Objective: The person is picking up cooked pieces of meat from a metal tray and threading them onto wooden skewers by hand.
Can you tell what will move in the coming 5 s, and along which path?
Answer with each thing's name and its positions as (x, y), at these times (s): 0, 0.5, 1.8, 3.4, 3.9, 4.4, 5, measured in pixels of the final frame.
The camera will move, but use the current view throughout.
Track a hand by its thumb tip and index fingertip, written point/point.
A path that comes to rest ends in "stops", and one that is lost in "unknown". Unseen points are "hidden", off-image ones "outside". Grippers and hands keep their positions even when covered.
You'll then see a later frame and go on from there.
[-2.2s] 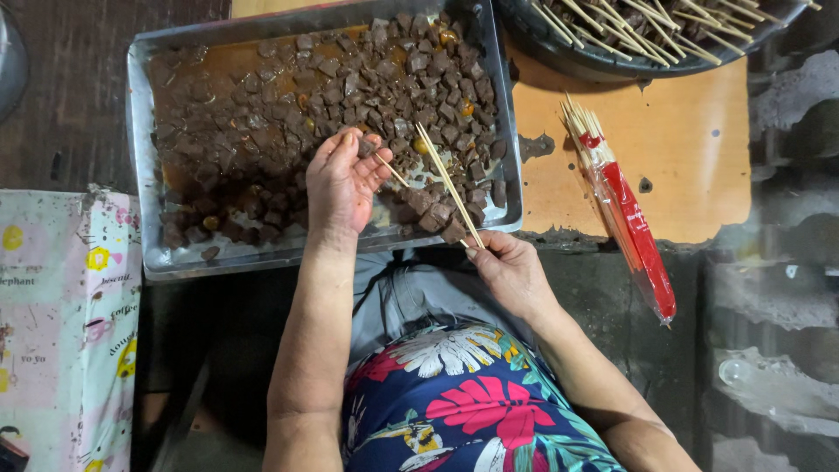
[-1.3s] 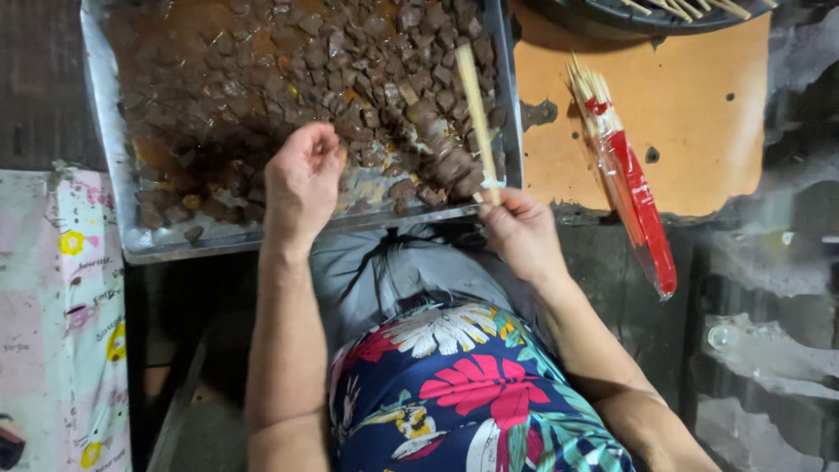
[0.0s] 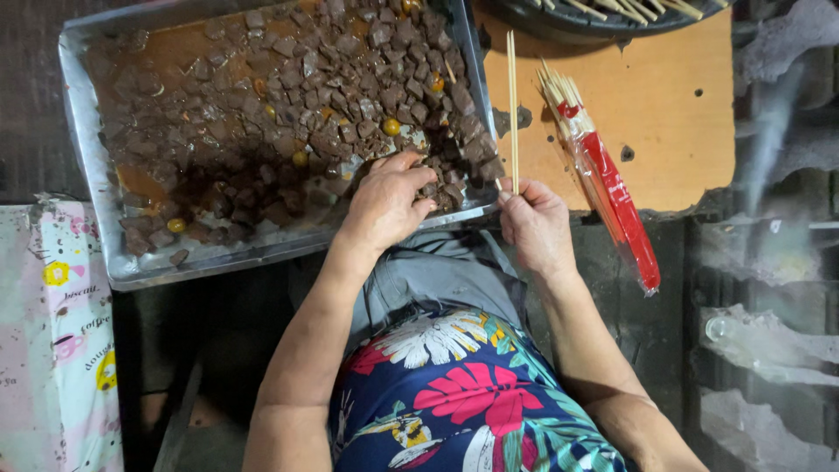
wooden skewer: (473, 127) (476, 131) (403, 171) (501, 22) hidden hidden hidden
wooden skewer: (511, 113) (512, 118) (434, 149) outside hidden hidden (449, 135)
wooden skewer: (515, 113) (516, 118) (437, 149) outside hidden hidden (452, 134)
brown meat cube: (461, 100) (463, 103) (380, 147) outside hidden hidden hidden
brown meat cube: hidden hidden (343, 101) outside hidden hidden hidden
left hand: (427, 200)/(427, 175) (358, 113)/(362, 99) (327, 97)/(338, 81) (341, 196)/(320, 177) (338, 194)/(321, 178) (333, 195)/(318, 183) (312, 184)/(293, 170)
right hand: (505, 194)/(499, 189) (508, 194)/(504, 189) (454, 224)/(447, 221) (569, 110)/(567, 112) unknown

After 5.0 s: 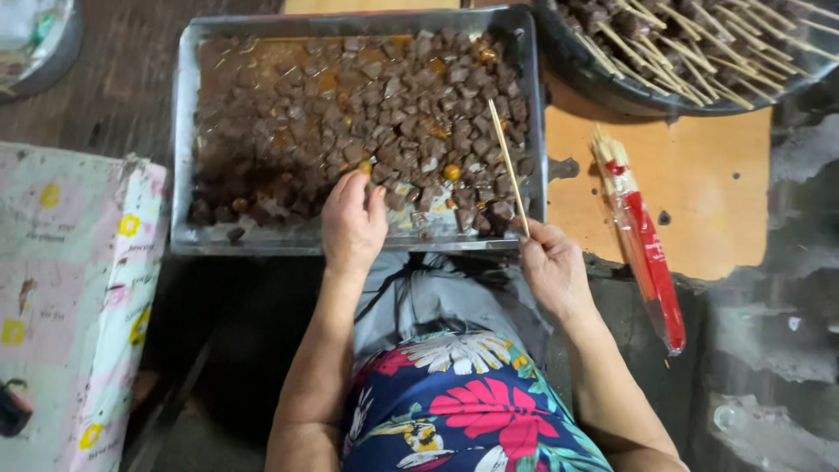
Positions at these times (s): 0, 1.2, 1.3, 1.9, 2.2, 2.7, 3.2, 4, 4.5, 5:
wooden skewer: (509, 168) (523, 164) (525, 162) (534, 162) (535, 165) (540, 164) (545, 168) (404, 165) (412, 181) (412, 187)
wooden skewer: (511, 168) (545, 161) (550, 160) (556, 159) (559, 162) (565, 164) (569, 167) (411, 163) (417, 180) (418, 184)
round dark basin of meat skewers: (688, 39) (688, 39) (688, 39) (688, 39) (688, 39) (688, 39) (688, 39) (703, 14) (665, 17) (676, 8)
left hand: (379, 190)/(366, 174) (281, 188)/(263, 177) (298, 181)/(279, 166) (500, 173)/(509, 156) (500, 132)/(497, 102) (429, 123)/(438, 110) (513, 131)/(518, 124) (405, 146)/(416, 146) (413, 165)/(424, 165) (414, 172)/(422, 172)
right hand: (525, 238)/(517, 224) (537, 231)/(531, 221) (539, 229)/(532, 219) (542, 230)/(535, 221) (544, 233)/(538, 222) (549, 234)/(543, 224) (550, 233)/(543, 223) (652, 107)/(619, 89) (789, 88)/(758, 90) (628, 93)/(605, 83)

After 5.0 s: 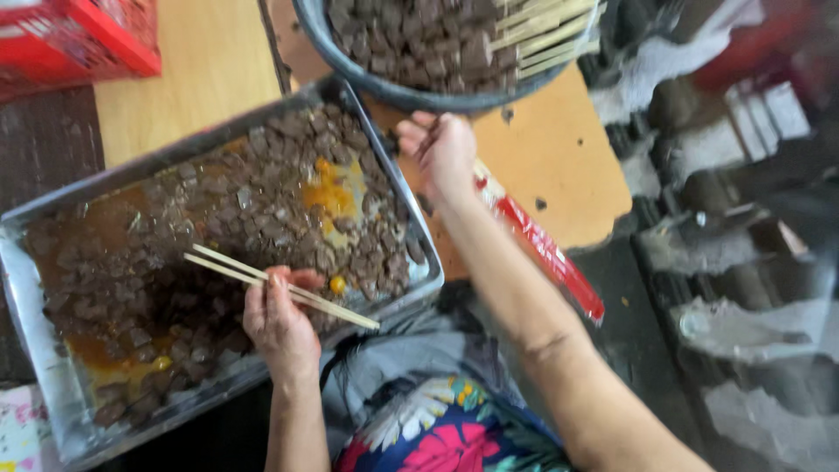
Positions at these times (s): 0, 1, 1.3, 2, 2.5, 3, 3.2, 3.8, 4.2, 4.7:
wooden skewer: (281, 291) (289, 295) (289, 303) (318, 284) (379, 224) (401, 208) (390, 215) (336, 256) (331, 265) (315, 270)
wooden skewer: (286, 286) (294, 289) (294, 299) (324, 280) (387, 222) (412, 202) (410, 204) (355, 239) (348, 247) (332, 257)
round dark basin of meat skewers: (448, 34) (454, 34) (452, 52) (441, 65) stops
blackish meat chunk: hidden hidden hidden hidden hidden hidden hidden (257, 210) (255, 222) (314, 276)
left hand: (275, 277)/(285, 271) (280, 285)/(291, 278) (282, 288)/(292, 281) (332, 282)/(346, 278) (288, 202)/(277, 187) (291, 144)/(297, 127) (288, 152)/(282, 136) (238, 212)/(241, 191) (239, 220)/(243, 204) (305, 272)/(313, 260)
right hand: (449, 115)/(425, 114) (546, 75)/(541, 82) (534, 79)/(532, 79) (380, 326)/(369, 305) (423, 289)/(411, 285) (441, 271)/(432, 263) (435, 274)/(427, 267) (398, 302)/(390, 300) (391, 305)/(384, 305) (373, 323)/(367, 323)

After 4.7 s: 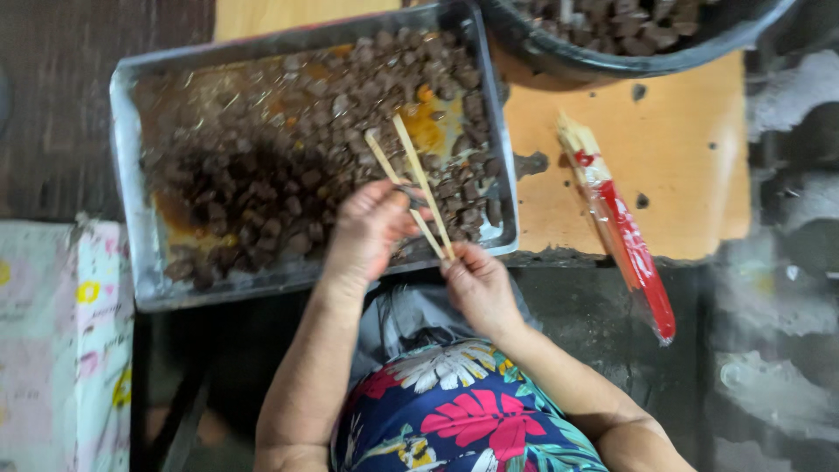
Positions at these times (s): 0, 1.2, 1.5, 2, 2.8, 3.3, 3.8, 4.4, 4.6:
wooden skewer: (405, 194) (363, 237) (354, 249) (355, 250) (375, 211) (345, 234) (325, 254) (336, 253) (342, 255)
wooden skewer: (425, 186) (381, 219) (372, 231) (370, 230) (397, 193) (364, 215) (343, 234) (349, 231) (351, 229)
blackish meat chunk: (408, 198) (384, 251) (377, 260) (375, 260) (400, 234) (375, 250) (357, 268) stops
brown meat cube: hidden hidden (272, 210) (277, 216) (379, 218) (353, 240) (335, 258) (339, 255) (342, 254)
brown meat cube: hidden hidden hidden hidden hidden hidden (234, 220) (247, 226) (272, 231)
left hand: (401, 191)/(411, 183) (295, 230)/(291, 215) (258, 209)/(260, 194) (269, 213)/(269, 200) (176, 272)/(169, 252) (200, 249)/(200, 239) (217, 222)/(218, 209) (244, 225)/(244, 211) (269, 230)/(268, 217)
right hand: (446, 262)/(440, 260) (426, 281)/(420, 279) (421, 289)/(414, 284) (418, 289)/(410, 286) (431, 262)/(425, 259) (413, 275)/(404, 273) (398, 289)/(391, 286) stops

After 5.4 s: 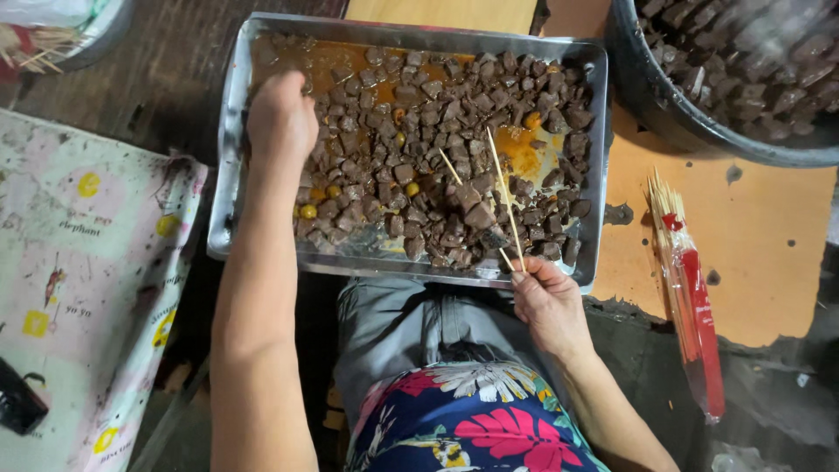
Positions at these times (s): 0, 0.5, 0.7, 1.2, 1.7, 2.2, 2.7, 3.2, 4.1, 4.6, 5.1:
wooden skewer: (476, 210) (474, 201) (460, 208) (438, 230) (427, 237) (552, 208) (538, 213) (488, 223) (452, 231) (447, 234) (438, 235)
wooden skewer: (506, 199) (506, 192) (491, 198) (467, 217) (448, 216) (587, 201) (572, 207) (523, 213) (486, 223) (477, 221) (462, 218)
blackish meat chunk: (493, 236) (490, 231) (477, 239) (457, 256) (441, 257) (560, 235) (547, 243) (507, 256) (473, 260) (466, 260) (452, 258)
brown meat cube: (480, 216) (477, 210) (464, 217) (443, 237) (427, 237) (554, 213) (539, 220) (495, 234) (459, 241) (451, 240) (441, 239)
brown meat cube: (465, 197) (465, 191) (450, 196) (428, 218) (415, 220) (550, 189) (531, 198) (481, 214) (447, 222) (441, 220) (431, 221)
brown meat cube: hidden hidden (339, 116) (390, 166) (408, 200) (543, 168) (525, 177) (469, 192) (434, 201) (428, 199) (422, 202)
brown meat cube: hidden hidden hidden hidden hidden hidden hidden (441, 177) (417, 162) (418, 171) (414, 182)
left hand: (307, 102)/(298, 88) (311, 83)/(304, 59) (331, 116)/(333, 101) (380, 150)/(384, 138) (398, 177)/(397, 168) (471, 190)/(477, 180) (470, 189)/(477, 175) (439, 167)/(446, 153) (401, 152)/(409, 147) (405, 157)/(409, 150) (409, 169)/(406, 163)
right hand: (517, 274)/(510, 271) (514, 269)/(509, 265) (504, 276)/(498, 272) (487, 292)/(481, 285) (472, 290)/(464, 284) (573, 279)/(569, 272) (564, 284)/(560, 278) (531, 293)/(525, 288) (497, 298)/(492, 292) (491, 297)/(485, 291) (479, 295)/(475, 290)

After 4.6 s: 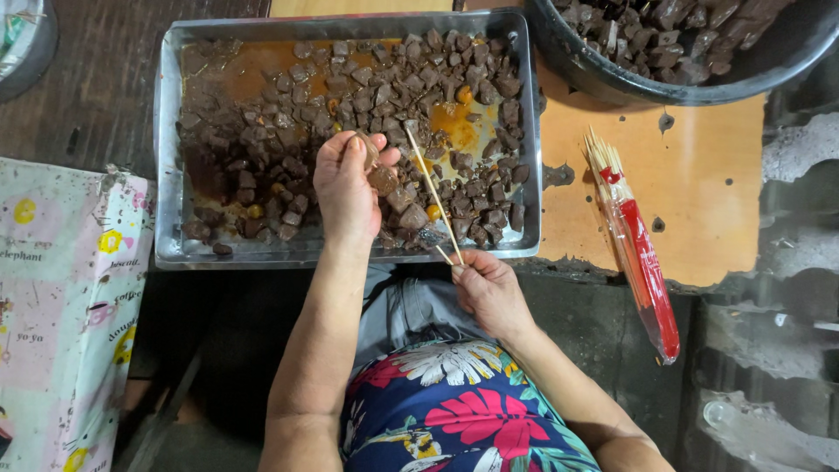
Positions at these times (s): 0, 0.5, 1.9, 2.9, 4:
wooden skewer: (435, 195) (420, 195) hidden (801, 49) (571, 176)
left hand: (352, 139)/(356, 132) (358, 151)/(354, 145) (357, 215)/(338, 205) (362, 207)/(347, 192) (361, 200)/(344, 188)

